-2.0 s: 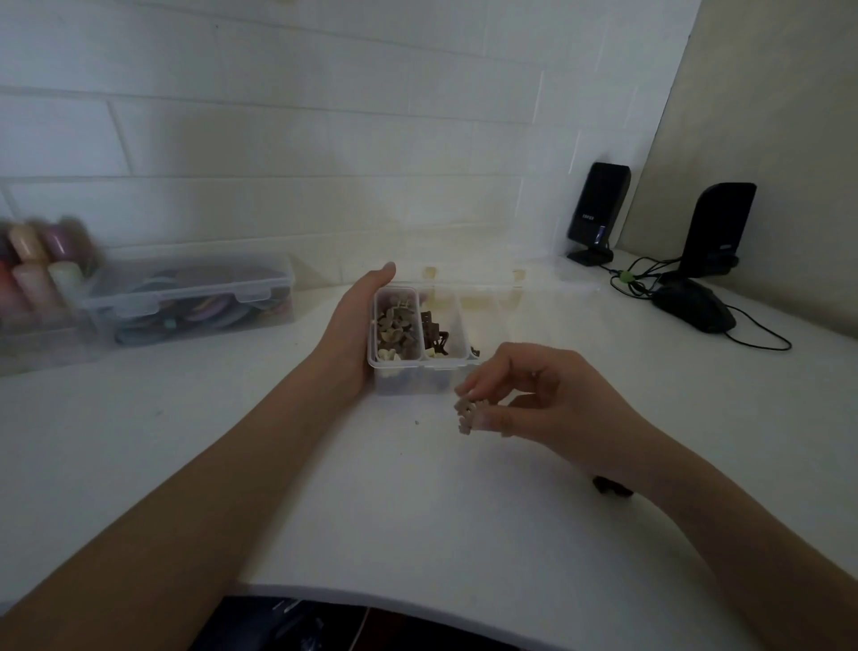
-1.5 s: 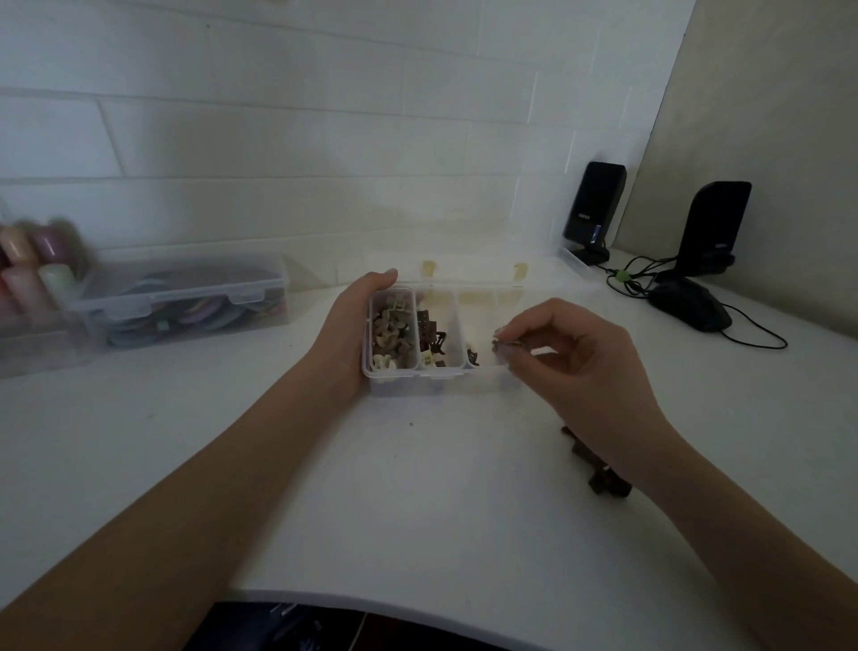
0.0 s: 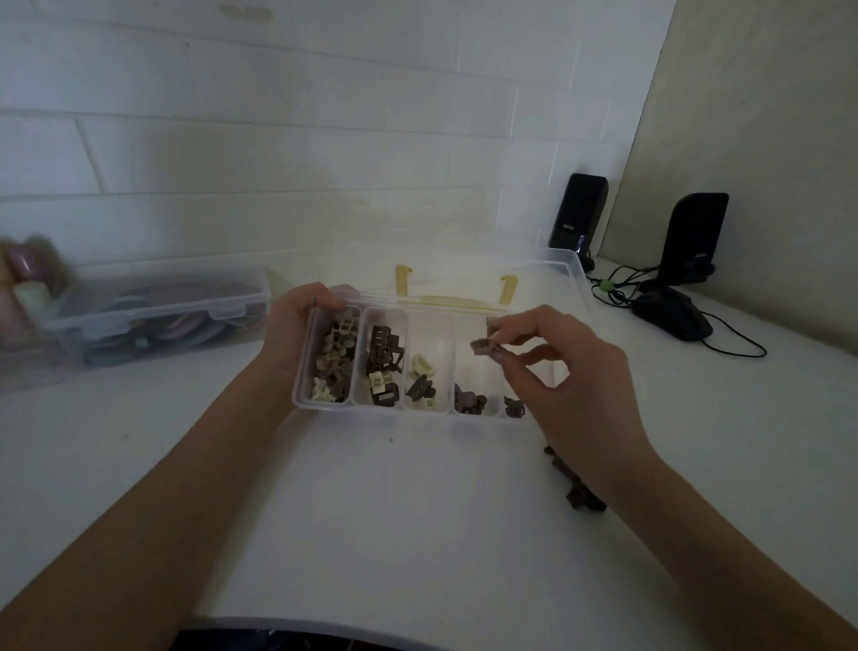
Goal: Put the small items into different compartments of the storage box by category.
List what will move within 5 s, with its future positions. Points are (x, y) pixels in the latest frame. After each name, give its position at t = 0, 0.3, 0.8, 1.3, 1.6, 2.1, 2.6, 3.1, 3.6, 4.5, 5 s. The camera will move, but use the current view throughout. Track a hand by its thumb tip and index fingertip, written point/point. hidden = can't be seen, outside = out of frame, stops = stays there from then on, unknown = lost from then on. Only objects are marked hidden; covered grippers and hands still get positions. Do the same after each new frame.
small beige hair clip: (484, 346) (494, 334) (487, 387) stops
brown rectangular hair clip: (566, 468) (566, 468) (566, 468) (566, 468) (566, 468) (531, 478) (519, 434) (397, 386) (397, 386) hidden hidden
dark brown rectangular hair clip: (586, 498) (586, 498) (586, 498) (586, 498) (586, 498) (586, 498) (586, 498) (586, 498) (586, 498) (509, 425) (391, 339)
left hand: (350, 313)/(353, 312) (349, 317)/(351, 308) (352, 313)/(355, 311) (354, 304)/(367, 307) (345, 309)/(364, 310) (348, 308)/(368, 311) (351, 309)/(363, 313) (355, 309)/(371, 315) stops
right hand: (496, 349)/(492, 340) (516, 346)/(509, 343) (545, 341)/(502, 343) (612, 456)/(578, 443) (567, 478)/(545, 450) (530, 465)/(513, 472) (509, 441)/(496, 418) (419, 365)/(411, 370) (544, 536)/(500, 493) (499, 430)/(520, 426) (392, 320)/(383, 319)

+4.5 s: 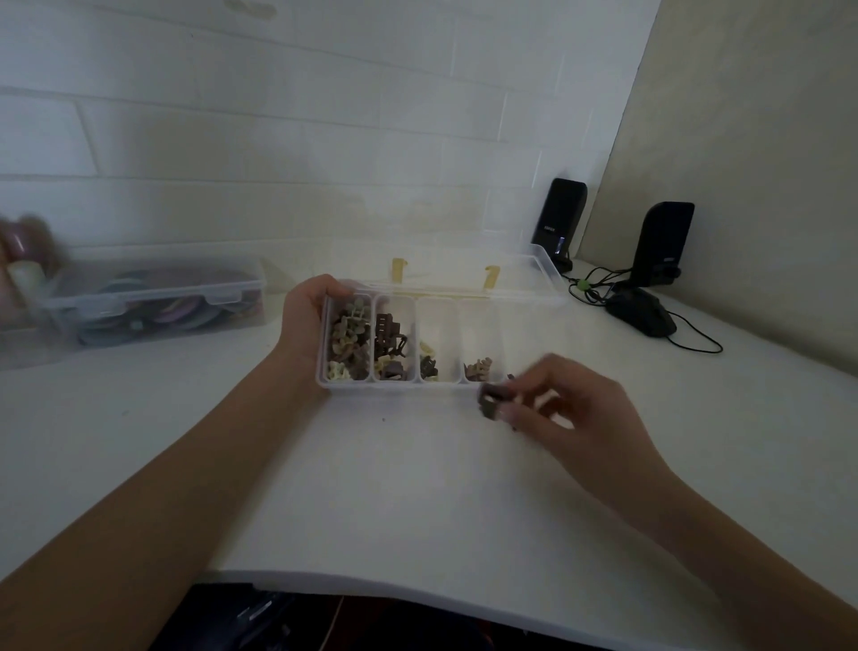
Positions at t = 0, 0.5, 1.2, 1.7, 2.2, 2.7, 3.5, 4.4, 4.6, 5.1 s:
clear compartment box with yellow handle: (440, 342) (436, 337) (433, 340) (432, 338) (432, 341) (432, 339) (447, 339) (453, 346) (452, 346) (459, 353)
dark brown rectangular hair clip: (495, 400) (385, 325) (399, 349) stops
dark round openwork hair clip: (549, 422) (549, 422) (549, 422) (512, 423) (497, 408) (560, 317) (569, 342) stops
small brown butterfly hair clip: (529, 419) (529, 419) (529, 419) (529, 419) (529, 419) (529, 419) (488, 410) (533, 347) (520, 369) (520, 369)
left hand: (357, 297)/(369, 299) (355, 297)/(367, 301) (351, 297)/(366, 299) (348, 295)/(360, 297) (347, 297)/(365, 301) (349, 298)/(359, 297) (353, 291)/(364, 291) (359, 293)/(368, 300) (360, 294)/(370, 300) (372, 301)/(402, 277)
right hand: (486, 406)/(504, 402) (387, 308)/(379, 307) (509, 431)/(506, 402) (497, 433)/(494, 406) (488, 425)/(496, 393) (550, 348)/(558, 321) (482, 421)/(465, 406) (538, 359)/(532, 349) (541, 358)/(527, 350) (570, 330)/(587, 296)

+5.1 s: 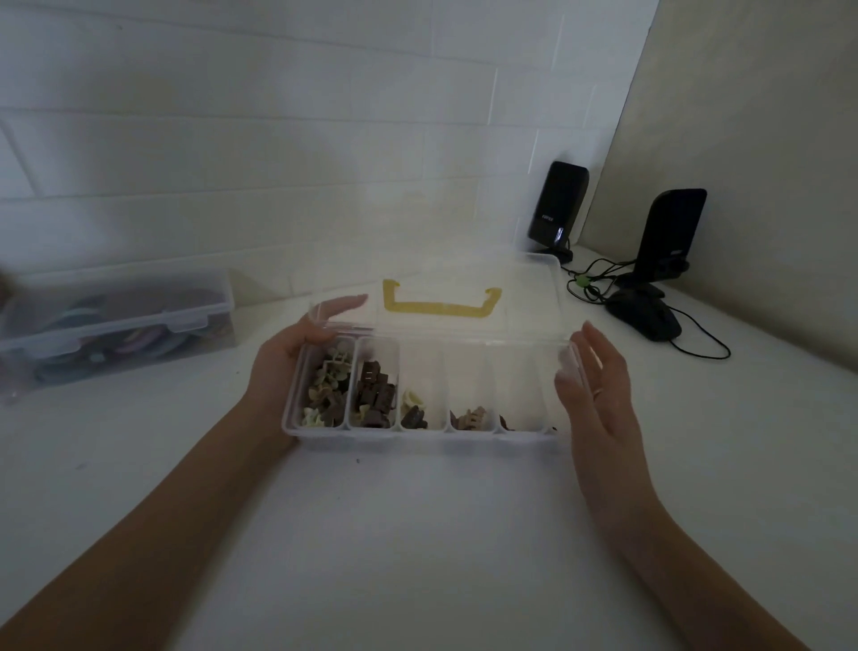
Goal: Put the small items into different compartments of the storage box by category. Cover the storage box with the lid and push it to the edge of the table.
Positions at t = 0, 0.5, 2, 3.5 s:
clear compartment box with yellow handle: (437, 389) (443, 396) (438, 419) (327, 277)
left hand: (340, 335)/(375, 301) (308, 335)/(321, 353) (381, 443)/(330, 354) (275, 300)/(266, 284)
right hand: (558, 366)/(579, 321) (584, 365)/(590, 313) (524, 415)/(540, 385) (302, 248)/(318, 252)

